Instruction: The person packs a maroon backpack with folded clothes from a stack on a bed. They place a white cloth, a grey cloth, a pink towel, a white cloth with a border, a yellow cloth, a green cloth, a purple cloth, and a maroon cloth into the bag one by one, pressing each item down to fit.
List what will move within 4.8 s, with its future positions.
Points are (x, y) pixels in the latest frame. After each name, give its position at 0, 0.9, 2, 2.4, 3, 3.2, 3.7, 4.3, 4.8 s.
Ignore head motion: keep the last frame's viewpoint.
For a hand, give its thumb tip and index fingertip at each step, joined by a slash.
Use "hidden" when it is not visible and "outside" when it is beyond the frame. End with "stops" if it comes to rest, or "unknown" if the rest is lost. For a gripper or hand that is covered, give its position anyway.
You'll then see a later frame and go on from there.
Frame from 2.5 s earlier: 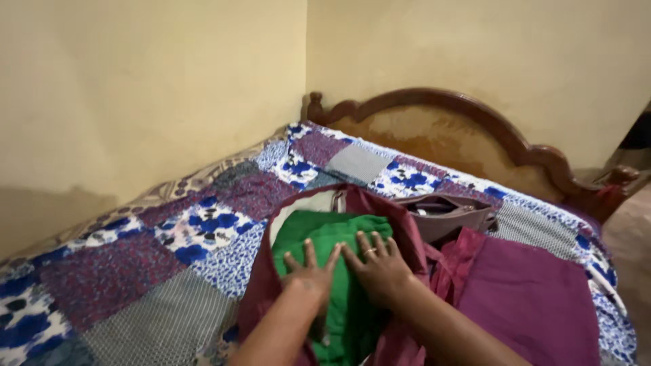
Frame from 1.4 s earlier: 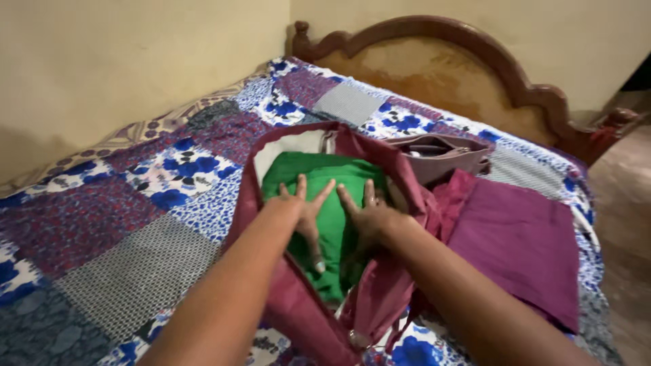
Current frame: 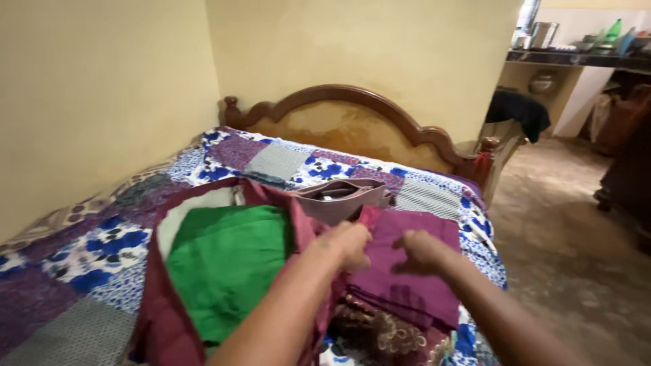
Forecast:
folded purple cloth: (407, 264) (418, 245) (421, 252) (420, 249) (418, 237) (392, 202) (233, 201) (230, 231) (201, 98)
left hand: (360, 262)/(365, 245) (376, 303)/(379, 282) (381, 297)/(382, 278) (382, 298)/(381, 277) (380, 231)/(380, 196) (352, 145)/(349, 150) (201, 220)/(205, 221) (222, 221)/(223, 202) (184, 57)/(209, 59)
right hand: (391, 272)/(391, 247) (419, 282)/(409, 272) (439, 321)/(426, 287) (439, 287)/(428, 282) (432, 198)/(407, 193) (407, 135)/(384, 132) (266, 223)/(241, 217) (284, 220)/(280, 196) (256, 76)/(247, 67)

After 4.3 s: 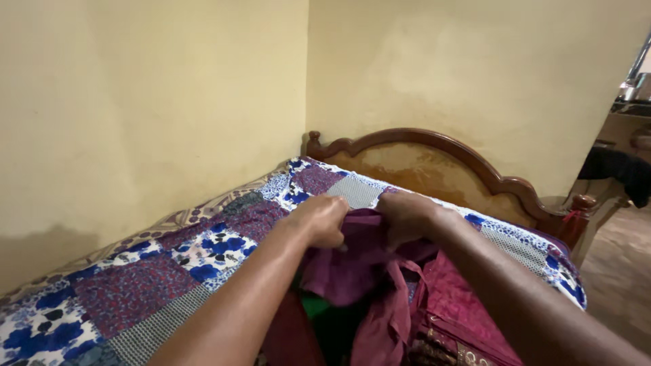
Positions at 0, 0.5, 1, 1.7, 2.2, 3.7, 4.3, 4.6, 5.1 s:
maroon backpack: (346, 320) (346, 320) (346, 320) (346, 320) (346, 320) (351, 253) (339, 293) stops
folded purple cloth: (351, 254) (348, 148) (339, 247) (339, 283) (336, 280) (325, 268) (349, 306) (343, 295) (336, 291)
left hand: (336, 245)/(337, 229) (335, 116)/(350, 118) (325, 296)/(335, 286) (331, 344)/(334, 262) (328, 335)/(331, 254) (314, 198)/(315, 207) (363, 259)/(344, 239) (334, 314)/(340, 245) (336, 311)/(343, 252)
right hand: (390, 254)/(385, 232) (384, 133)/(377, 125) (364, 297)/(363, 293) (363, 318)/(349, 254) (344, 338)/(345, 258) (331, 264)/(331, 247) (343, 268)/(343, 248) (365, 316)/(362, 258) (353, 292)/(354, 257)

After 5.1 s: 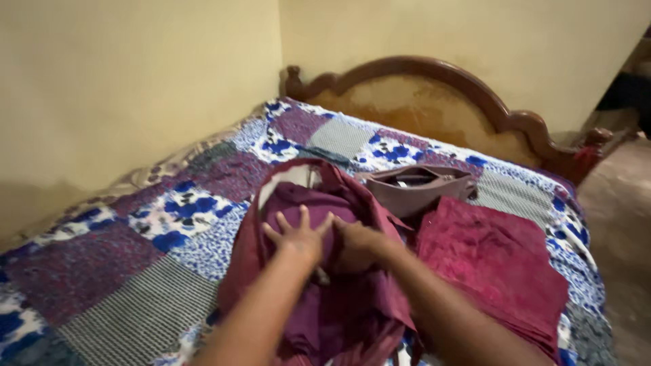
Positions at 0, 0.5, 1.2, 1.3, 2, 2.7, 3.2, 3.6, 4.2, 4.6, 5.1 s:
folded purple cloth: (320, 254) (326, 268) (323, 254) (321, 254) (319, 245) (319, 253) (332, 243) (327, 249) (315, 245) (315, 259) (312, 251)
left hand: (321, 276)/(328, 210) (376, 290)/(331, 219) (360, 273)/(331, 211) (361, 277)/(329, 212) (339, 308)/(327, 219) (331, 308)/(331, 224) (330, 299)/(339, 212) (330, 281)/(336, 208) (324, 281)/(321, 201) (324, 301)/(322, 212) (295, 297)/(316, 241)
right hand: (340, 255)/(341, 216) (392, 239)/(398, 230) (403, 220)/(419, 207) (383, 234)/(388, 213) (372, 289)/(385, 276) (356, 280)/(337, 233) (363, 280)/(363, 209) (335, 238)/(336, 210) (315, 231)/(353, 199) (348, 319)/(339, 219) (345, 327)/(311, 236)

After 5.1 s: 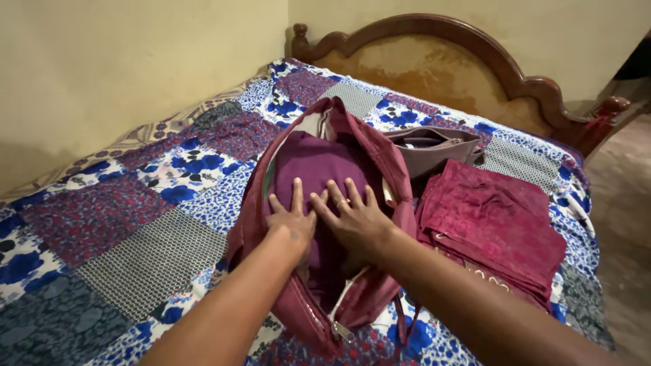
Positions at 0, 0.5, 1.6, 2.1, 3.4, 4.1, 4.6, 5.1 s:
folded purple cloth: (320, 203) (331, 177) (321, 185) stops
folded maroon cloth: (490, 224) (490, 224) (490, 224) (492, 217) (490, 215) (496, 229) (491, 236) (491, 237)
left hand: (302, 251)/(323, 198) (311, 231)/(332, 174) (386, 211)/(385, 190) (464, 282)/(460, 255) (454, 270)/(454, 251) (472, 278)/(472, 247) (478, 236)/(484, 201) (462, 216)/(477, 164)
right hand: (351, 277)/(318, 191) (349, 246)/(334, 167) (451, 206)/(452, 189) (494, 276)/(496, 261) (504, 265)/(513, 260) (530, 269)/(508, 254) (499, 242)/(507, 222) (494, 201)/(485, 184)

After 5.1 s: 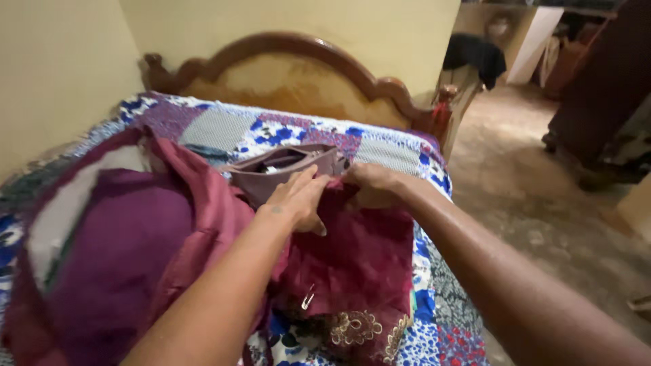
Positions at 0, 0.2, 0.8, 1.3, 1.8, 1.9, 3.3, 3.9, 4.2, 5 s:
maroon backpack: (137, 254) (137, 254) (137, 254) (162, 279) (169, 257) (169, 257) (166, 281) (138, 283) stops
folded maroon cloth: (351, 249) (318, 238) (135, 276) (132, 258) (162, 251) (179, 252) (178, 247) (158, 248) (142, 250) (156, 241)
left hand: (323, 233)/(327, 174) (286, 206)/(280, 173) (75, 216)/(87, 187) (189, 265)/(155, 201) (195, 259)/(165, 198) (201, 249)/(173, 206) (183, 264)/(168, 216) (136, 225)/(128, 193) (187, 295)/(187, 203) (182, 282)/(185, 191)
right hand: (353, 207)/(343, 190) (315, 180)/(301, 163) (150, 191)/(137, 183) (175, 195)/(164, 181) (187, 283)/(181, 200) (194, 273)/(207, 193) (232, 222)/(248, 189) (229, 208)/(226, 167) (208, 288)/(187, 200) (193, 286)/(192, 191)

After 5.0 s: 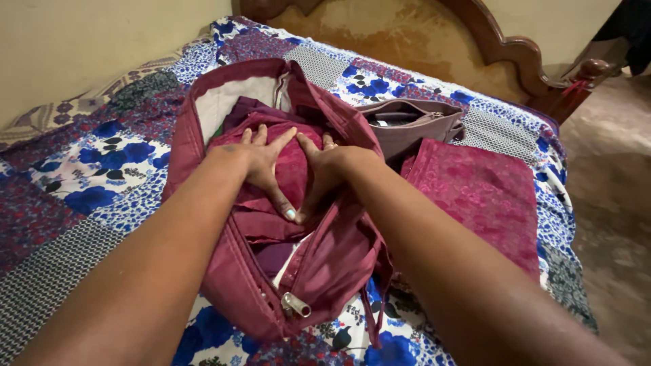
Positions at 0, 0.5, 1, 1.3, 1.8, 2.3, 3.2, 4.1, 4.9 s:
maroon backpack: (280, 203) (280, 203) (268, 217) (259, 204) stops
folded maroon cloth: (280, 173) (277, 180) (256, 174) stops
maroon cloth with gold embroidery: (473, 208) (473, 208) (473, 208) (473, 208) (472, 230) (474, 226) (469, 213) (490, 195) (441, 48)
left hand: (285, 219)/(290, 127) (289, 236)/(289, 135) (318, 199)/(329, 133) (431, 215)/(462, 175) (420, 299)/(446, 231) (418, 296)/(441, 229) (418, 243)/(426, 225) (467, 158)/(469, 148) (414, 65)/(425, 6)
right hand: (306, 226)/(305, 128) (303, 240)/(301, 135) (345, 155)/(347, 149) (470, 207)/(464, 190) (469, 319)/(477, 235) (454, 294)/(469, 238) (496, 263)/(480, 207) (498, 209)/(532, 171) (426, 11)/(405, 23)

